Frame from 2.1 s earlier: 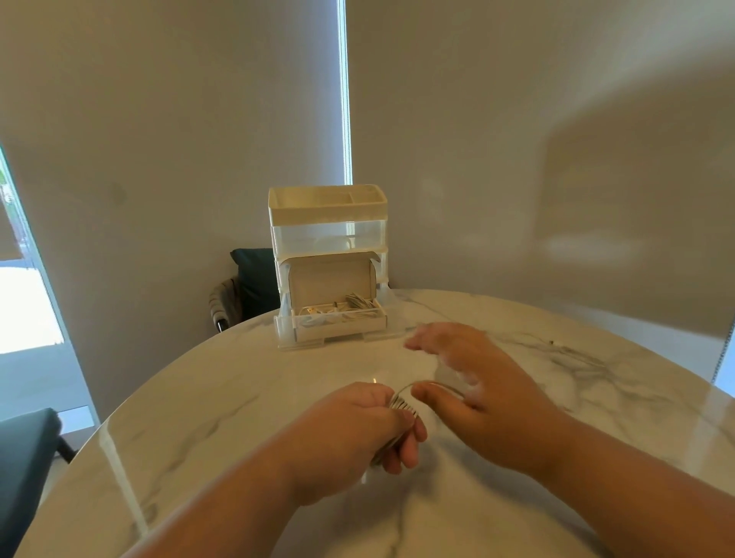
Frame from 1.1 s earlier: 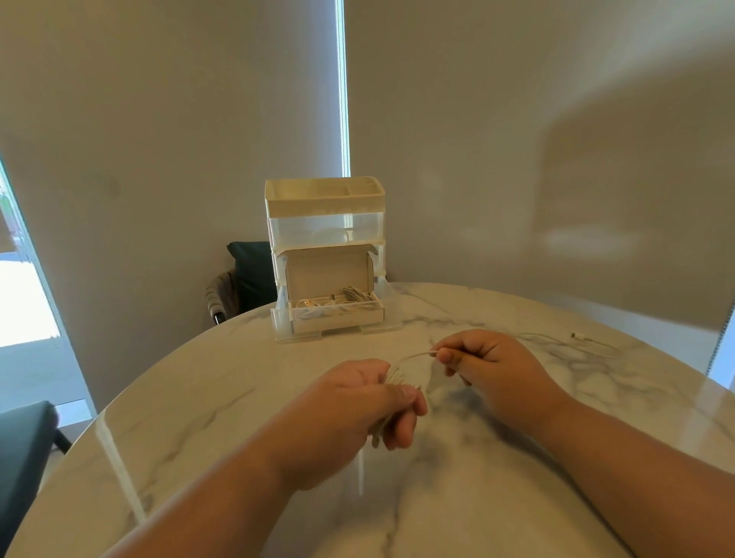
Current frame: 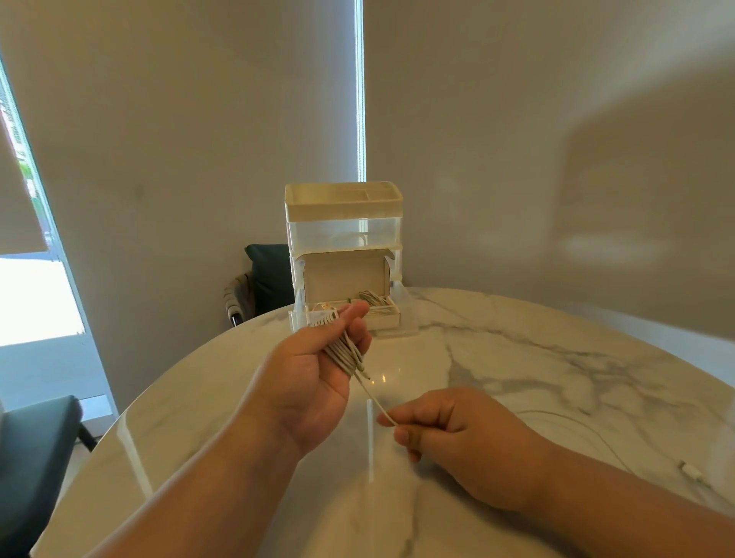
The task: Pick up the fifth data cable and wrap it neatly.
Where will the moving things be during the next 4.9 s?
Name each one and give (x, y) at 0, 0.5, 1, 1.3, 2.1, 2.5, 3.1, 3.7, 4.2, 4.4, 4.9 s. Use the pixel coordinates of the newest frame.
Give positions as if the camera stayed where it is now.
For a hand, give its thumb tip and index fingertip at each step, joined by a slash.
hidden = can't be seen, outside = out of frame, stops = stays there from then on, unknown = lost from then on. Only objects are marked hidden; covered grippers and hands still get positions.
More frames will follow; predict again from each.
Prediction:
white data cable: (342, 350) (346, 359) (339, 355) (334, 350) (406, 391) (414, 428) (417, 413) (380, 372) (357, 359) (352, 360) (361, 352)
left hand: (346, 320)/(359, 307) (345, 327)/(357, 317) (341, 324)/(345, 320) (330, 321)/(342, 312) (431, 413)/(427, 419) (438, 400)/(445, 421) (440, 388)/(458, 411) (382, 328)/(408, 331) (359, 324)/(378, 309) (352, 327)/(369, 316) (372, 361)/(388, 339)
right hand: (396, 428)/(373, 417) (383, 449)/(359, 434) (408, 409)/(390, 406) (409, 403)/(391, 396) (416, 400)/(413, 418) (434, 379)/(418, 389) (442, 371)/(436, 386) (418, 397)/(395, 408) (394, 440)/(365, 431) (383, 448)/(356, 428) (385, 445)/(364, 435)

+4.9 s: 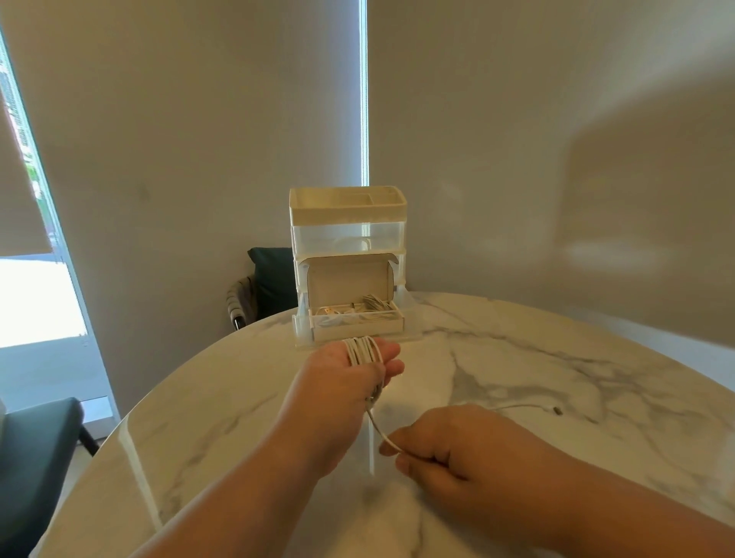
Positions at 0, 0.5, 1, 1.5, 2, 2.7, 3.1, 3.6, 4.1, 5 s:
white data cable: (366, 358) (405, 441) (424, 451) (417, 425) (420, 413) (365, 359) (362, 370) (398, 384) (415, 439) (418, 412)
left hand: (378, 367)/(394, 345) (429, 393)/(421, 438) (467, 416)/(465, 443) (440, 402)/(457, 425) (429, 375)/(457, 393) (360, 320)/(386, 308) (366, 341)/(376, 329) (418, 401)/(424, 402) (439, 410)/(451, 427) (416, 381)/(431, 386)
right hand: (391, 453)/(369, 442) (418, 433)/(411, 448) (438, 402)/(439, 408) (459, 372)/(449, 379) (459, 366)/(446, 389) (414, 424)/(393, 432) (399, 444)/(366, 421) (405, 436)/(405, 450) (435, 391)/(440, 401) (418, 416)/(431, 389)

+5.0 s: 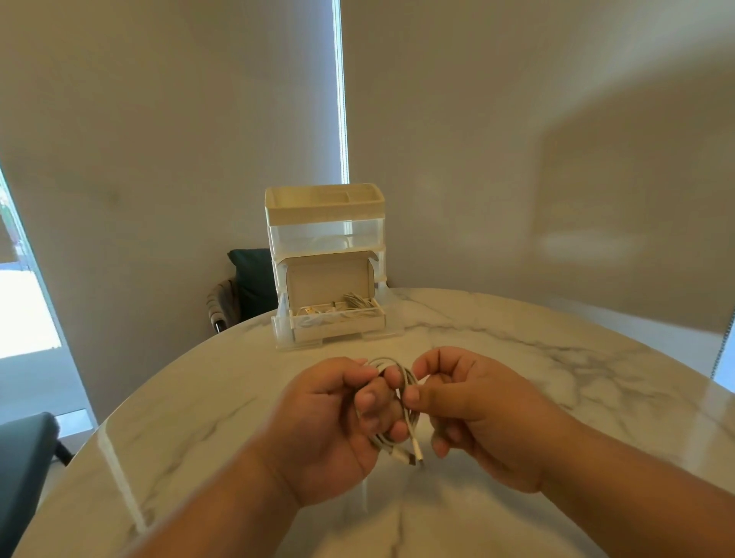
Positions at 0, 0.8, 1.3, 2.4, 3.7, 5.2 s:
white data cable: (393, 408) (378, 416) (383, 417) (406, 413) (407, 414) (402, 410)
left hand: (389, 377)/(403, 382) (383, 389)/(402, 395) (386, 391)/(402, 400) (413, 396)/(425, 404) (412, 398)/(424, 404) (403, 388)/(418, 399)
right hand: (393, 412)/(406, 385) (371, 396)/(367, 411) (377, 412)/(377, 406) (409, 422)/(388, 404) (412, 413)/(393, 404) (402, 403)/(401, 412)

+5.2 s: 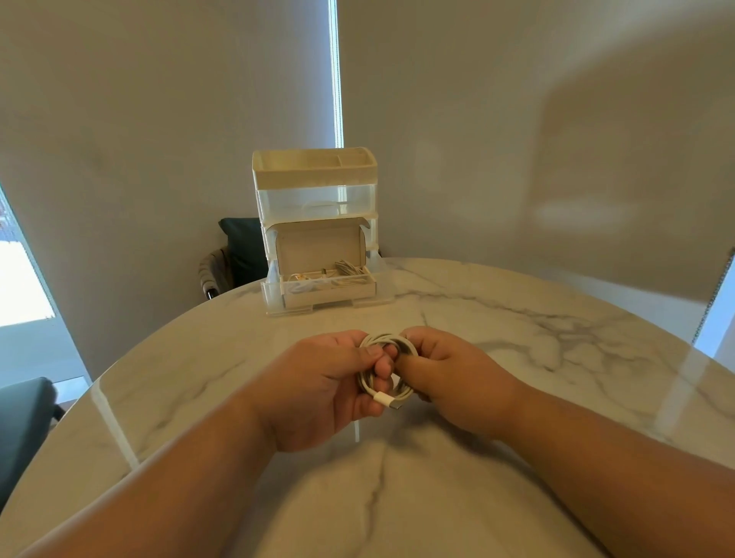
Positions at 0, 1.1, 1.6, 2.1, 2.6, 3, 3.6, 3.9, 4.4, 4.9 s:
white data cable: (386, 367) (394, 365) (399, 362) (403, 358) (408, 355) (398, 364) (391, 358) (386, 360) (385, 361) (407, 346)
left hand: (387, 345)/(401, 356) (383, 398)/(399, 362) (383, 388)/(393, 375) (405, 387)/(392, 381) (376, 404)/(378, 393) (379, 398)/(370, 388) (398, 368)/(399, 360) (389, 376)/(371, 329) (401, 356)/(396, 347) (391, 338)/(400, 336)
right hand: (386, 361)/(385, 370) (395, 320)/(396, 356) (400, 316)/(402, 354) (406, 313)/(413, 350) (408, 311)/(423, 348) (399, 321)/(407, 359) (395, 321)/(397, 351) (391, 320)/(384, 357) (391, 321)/(390, 361) (415, 309)/(415, 348)

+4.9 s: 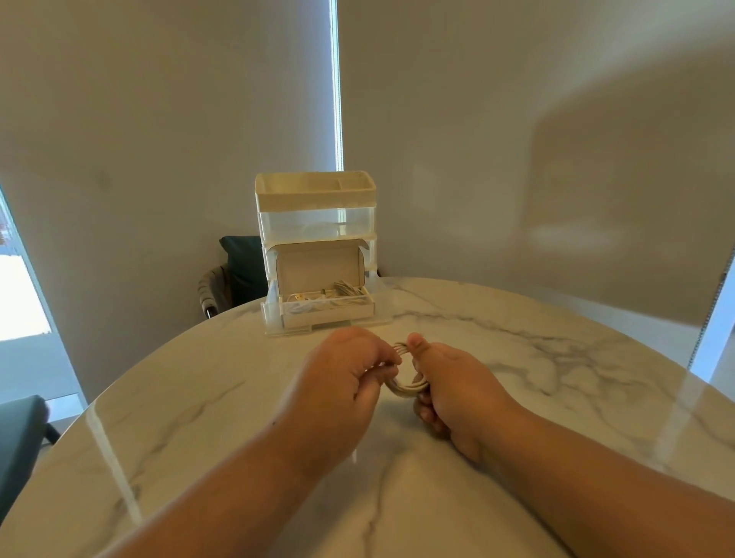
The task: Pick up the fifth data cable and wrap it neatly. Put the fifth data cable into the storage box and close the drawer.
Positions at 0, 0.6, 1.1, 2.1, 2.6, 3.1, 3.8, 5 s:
white data cable: (404, 370) (399, 363) (391, 362) (385, 369) (374, 367) (331, 309) (299, 289) (296, 298)
left hand: (388, 363)/(397, 361) (398, 397)/(398, 370) (398, 396)/(389, 347) (372, 366)/(384, 357) (355, 346)/(365, 355) (279, 307)/(290, 311) (261, 307)/(259, 301) (270, 317)/(267, 309)
right hand: (412, 334)/(412, 373) (410, 350)/(392, 353) (403, 394)/(397, 324) (389, 409)/(387, 340) (375, 399)/(377, 357) (327, 324)/(337, 304) (295, 296)/(311, 293) (310, 293)/(308, 297)

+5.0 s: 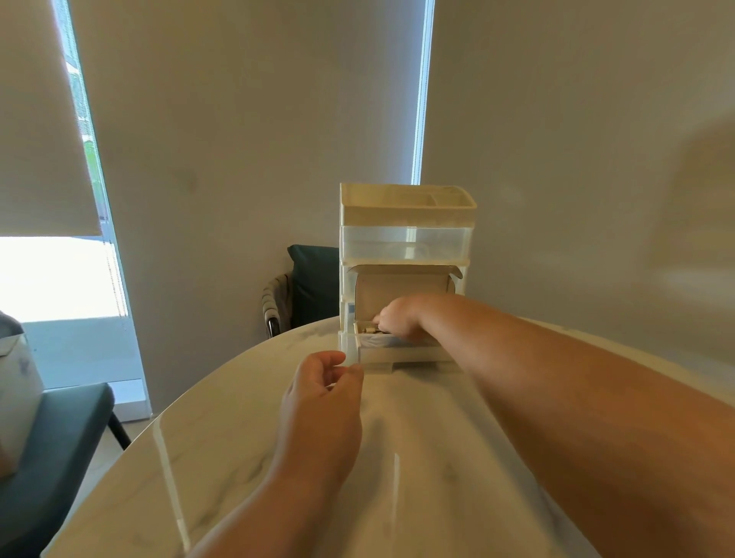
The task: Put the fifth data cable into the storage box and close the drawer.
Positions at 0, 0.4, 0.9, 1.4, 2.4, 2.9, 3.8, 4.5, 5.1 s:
white data cable: (371, 328) (400, 325) (400, 325) (418, 327) (414, 326) hidden hidden hidden hidden
small cardboard box with hinged lid: (396, 308) (396, 308) (396, 308) (396, 308) (406, 322) (406, 331) (400, 338) stops
left hand: (351, 358)/(348, 346) (349, 357)/(347, 346) (377, 322)/(381, 306) (415, 326)/(414, 324) (400, 313)/(388, 321) (403, 310)/(394, 286) (378, 325)/(375, 319) (393, 327)/(377, 324) (385, 329)/(372, 317)
right hand: (389, 325)/(384, 327) (440, 274)/(425, 284) (454, 314)/(448, 299) (441, 321)/(416, 325) (443, 286)/(432, 291) (433, 313)/(434, 310) (429, 332)/(432, 336) (419, 323)/(436, 345) (419, 333)/(420, 333)

